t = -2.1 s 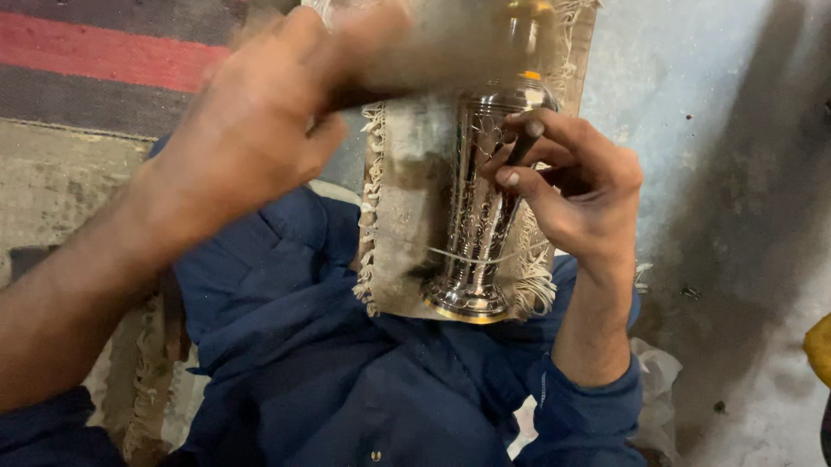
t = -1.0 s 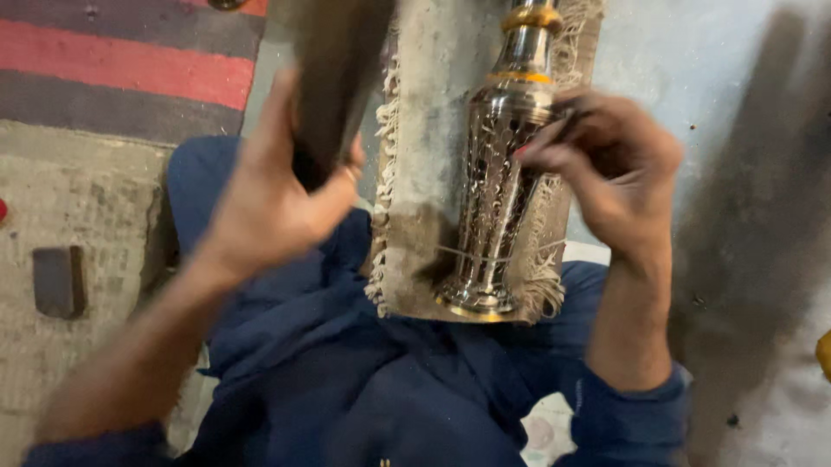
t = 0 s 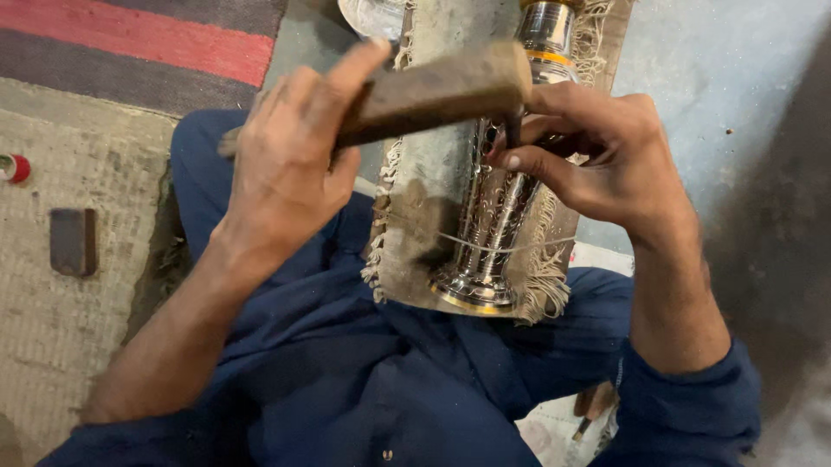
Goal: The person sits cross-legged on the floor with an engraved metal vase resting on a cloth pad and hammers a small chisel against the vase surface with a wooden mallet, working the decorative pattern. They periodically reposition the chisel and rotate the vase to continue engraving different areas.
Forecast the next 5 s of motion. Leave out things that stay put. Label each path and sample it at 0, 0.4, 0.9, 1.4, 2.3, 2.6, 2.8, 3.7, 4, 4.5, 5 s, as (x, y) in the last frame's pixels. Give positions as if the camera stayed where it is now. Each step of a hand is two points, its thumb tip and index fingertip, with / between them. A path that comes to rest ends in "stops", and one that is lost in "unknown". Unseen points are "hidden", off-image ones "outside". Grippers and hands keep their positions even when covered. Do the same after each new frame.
wooden mallet: (383, 104) (377, 100) (356, 63) (391, 76) (348, 54) (328, 65) (343, 112) (391, 51) (404, 95) (401, 58) (416, 83)
small metal chisel: (512, 136) (511, 137) (510, 137) (510, 137) (511, 118) (493, 126) (511, 125) (538, 144) (535, 149) stops
left hand: (349, 147)/(374, 60) (334, 127)/(377, 47) (343, 131)/(353, 48) (344, 120)/(331, 12) (342, 134)/(323, 23) (331, 129)/(321, 43) (329, 156)/(343, 67) (358, 133)/(364, 21) (358, 129)/(405, 26) (351, 95)/(394, 30) (362, 101)/outside
right hand: (508, 155)/(517, 100) (509, 161)/(506, 103) (512, 162)/(505, 108) (516, 163)/(503, 111) (513, 146)/(513, 78) (502, 159)/(497, 101) (516, 147)/(511, 93) (525, 166)/(544, 120) (522, 163)/(539, 116) (519, 162)/(533, 121) (522, 165)/(530, 124)

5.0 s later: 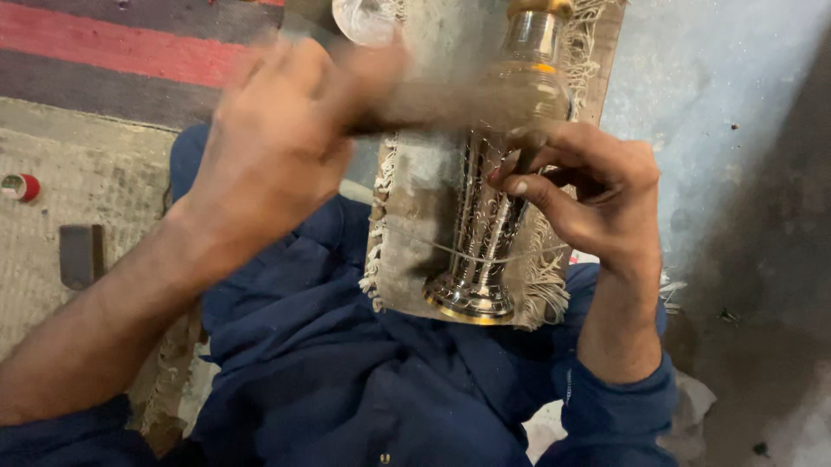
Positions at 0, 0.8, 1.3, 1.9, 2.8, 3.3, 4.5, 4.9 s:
wooden mallet: (396, 104) (380, 48) (357, 48) (331, 101) (315, 211) (315, 211) (393, 30) (402, 56)
small metal chisel: (523, 160) (523, 162) (527, 147) (642, 109) (632, 232) (575, 180) (526, 152) (527, 153)
left hand: (348, 119)/(367, 23) (328, 81)/(396, 37) (347, 114)/(337, 6) (304, 165)/(308, 82) (513, 326)/(529, 316) (437, 286)/(443, 278) (341, 118)/(361, 2) (342, 101)/(378, 11)
right hand: (513, 175)/(518, 134) (519, 176)/(521, 137) (513, 165)/(527, 120) (628, 129)/(648, 93) (630, 227)/(638, 213) (550, 197)/(585, 159) (511, 166)/(535, 121) (515, 165)/(536, 127)

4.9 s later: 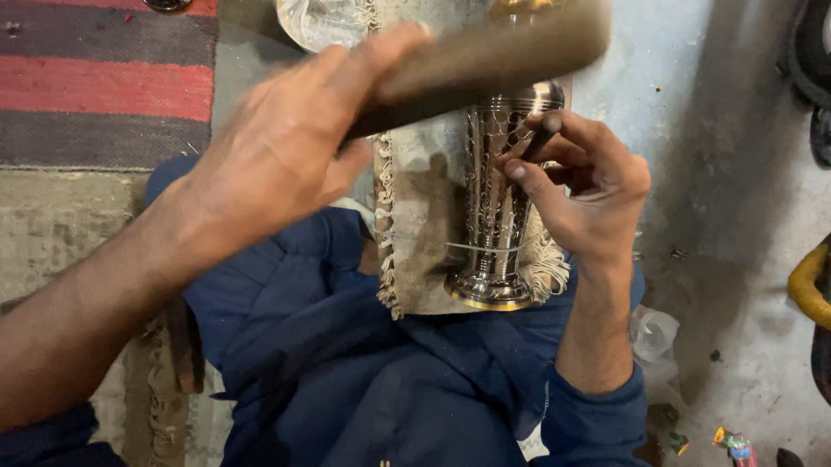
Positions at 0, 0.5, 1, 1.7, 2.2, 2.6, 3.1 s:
wooden mallet: (435, 78) (415, 88) (398, 86) (396, 79) (384, 24) (343, 69) (432, 85)
small metal chisel: (532, 147) (532, 147) (531, 151) (543, 132) (526, 137) (569, 158) (551, 164)
left hand: (362, 123)/(416, 39) (354, 98)/(413, 28) (357, 97)/(415, 6) (346, 104)/(413, 21) (341, 88)/(408, 9) (382, 158)/(369, 66) (367, 154)/(383, 75)
right hand: (521, 159)/(539, 123) (518, 165)/(547, 110) (518, 163)/(534, 120) (528, 154)/(552, 99) (517, 160)/(537, 111) (549, 163)/(576, 138) (533, 174)/(564, 142)

